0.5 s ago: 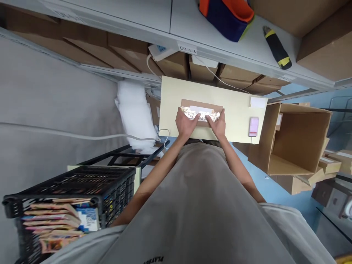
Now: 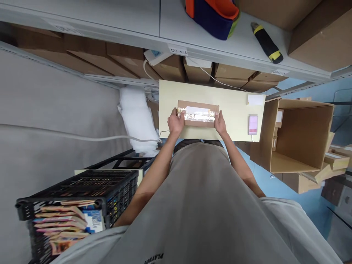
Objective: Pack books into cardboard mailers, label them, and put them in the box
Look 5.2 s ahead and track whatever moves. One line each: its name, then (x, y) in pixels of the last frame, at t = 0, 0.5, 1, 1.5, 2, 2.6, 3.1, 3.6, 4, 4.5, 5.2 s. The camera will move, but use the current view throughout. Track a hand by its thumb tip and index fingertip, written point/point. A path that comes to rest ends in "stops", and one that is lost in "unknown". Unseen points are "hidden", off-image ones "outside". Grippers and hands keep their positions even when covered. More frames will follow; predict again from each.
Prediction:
brown cardboard mailer with white labels: (198, 114) (198, 114) (199, 113) (197, 102) (194, 108) (191, 107) stops
orange and blue tape dispenser: (212, 15) (212, 15) (212, 15) (212, 15) (212, 15) (209, 4) (204, 73) (222, 121) (228, 126) (232, 134) (230, 132)
left hand: (185, 110)/(180, 110) (182, 111)/(179, 108) (183, 112)/(180, 109) (175, 113)/(176, 111) (173, 120)/(175, 116) (170, 65)/(176, 56) (193, 111)/(193, 105) (220, 136)/(218, 133) (219, 138)/(213, 130) (231, 141)/(229, 138) (213, 144)/(211, 142)

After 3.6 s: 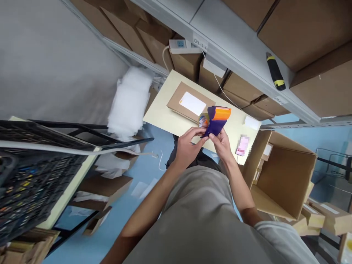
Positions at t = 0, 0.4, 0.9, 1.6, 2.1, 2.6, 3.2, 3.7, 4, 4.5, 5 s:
brown cardboard mailer with white labels: (191, 103) (191, 103) (191, 103) (191, 103) (191, 103) (191, 103) (194, 101) (196, 98) (196, 98) (198, 100) (200, 110)
orange and blue tape dispenser: (215, 121) (219, 130) (221, 137) (219, 141) (215, 137) (215, 131) (218, 131) (203, 134) (204, 136) (225, 123) (204, 131)
left hand: (208, 136)/(207, 132) (205, 134)/(203, 124) (217, 137)/(216, 134) (197, 140)/(196, 138) (191, 127)/(190, 129) (190, 120)/(191, 122) unknown
right hand: (209, 133)/(207, 124) (211, 140)/(213, 133) (216, 148)/(218, 140) (220, 151)/(220, 146) (213, 142)/(215, 140) (212, 136)/(216, 133) (212, 137)/(215, 134) (198, 139)/(201, 136) (202, 143)/(205, 141) (225, 127)/(227, 125) (209, 135)/(204, 132)

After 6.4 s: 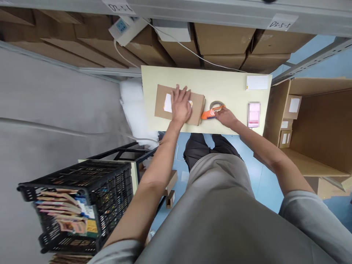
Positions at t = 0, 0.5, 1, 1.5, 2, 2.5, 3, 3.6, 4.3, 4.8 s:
brown cardboard mailer with white labels: (179, 105) (172, 106) (175, 106) (175, 107) (157, 111) (157, 111) (174, 106) (179, 106) (176, 106) (174, 106)
orange and blue tape dispenser: (213, 111) (215, 121) (219, 106) (207, 83) (176, 20) outside outside stops
left hand: (195, 100)/(193, 91) (202, 114)/(199, 109) (200, 122)/(201, 115) (200, 122)/(203, 116) (184, 62)/(183, 41) (157, 32)/(155, 0) (192, 118)/(194, 109) (196, 120)/(193, 108) (195, 117)/(195, 108) (180, 72)/(179, 81)
right hand: (218, 114)/(214, 111) (221, 123)/(217, 120) (219, 114)/(221, 108) unknown

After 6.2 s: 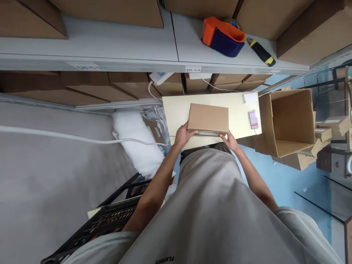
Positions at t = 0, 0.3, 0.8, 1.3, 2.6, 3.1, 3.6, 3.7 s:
brown cardboard mailer with white labels: (208, 120) (212, 120) (217, 117) (225, 115) (217, 115) stops
left hand: (199, 130)/(194, 123) (201, 127)/(195, 121) (197, 117)/(192, 118) (211, 115)/(205, 117) (239, 103)/(240, 102) (238, 100)/(237, 100) unknown
right hand: (221, 133)/(220, 132) (227, 126)/(225, 125) (228, 123)/(228, 112) (235, 112)/(231, 111) (250, 100)/(248, 100) (253, 97)/(250, 101) (251, 99)/(248, 100) (250, 100)/(248, 99)

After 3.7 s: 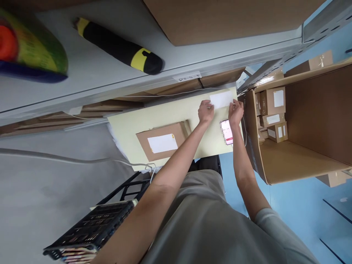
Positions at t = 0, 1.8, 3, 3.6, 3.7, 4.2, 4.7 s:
white adhesive label: (221, 100) (221, 100) (237, 98) (239, 96) (239, 95) (241, 97) (255, 108)
left hand: (211, 106)/(210, 103) (213, 102)/(209, 99) (222, 102)/(226, 100) (232, 105)/(231, 92) (230, 104)/(231, 92) (234, 104)/(232, 93) unknown
right hand: (231, 101)/(231, 100) (224, 102)/(227, 97) (250, 87)/(247, 94) (251, 83)/(247, 89) (250, 82)/(248, 88) (253, 86)/(249, 93) (268, 98)/(261, 104)

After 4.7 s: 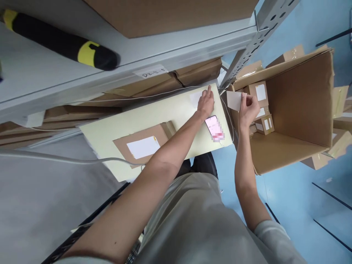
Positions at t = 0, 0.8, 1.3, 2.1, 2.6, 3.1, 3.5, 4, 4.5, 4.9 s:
white adhesive label: (234, 101) (117, 166) (46, 198) outside outside outside outside outside outside (54, 210)
translucent label backing paper: hidden hidden hidden hidden hidden hidden hidden (81, 172) (64, 157) hidden
right hand: (245, 90)/(240, 98) (122, 164)/(124, 159) (83, 216)/(42, 202) outside outside outside outside outside outside/(23, 248) (33, 225)/(77, 209)

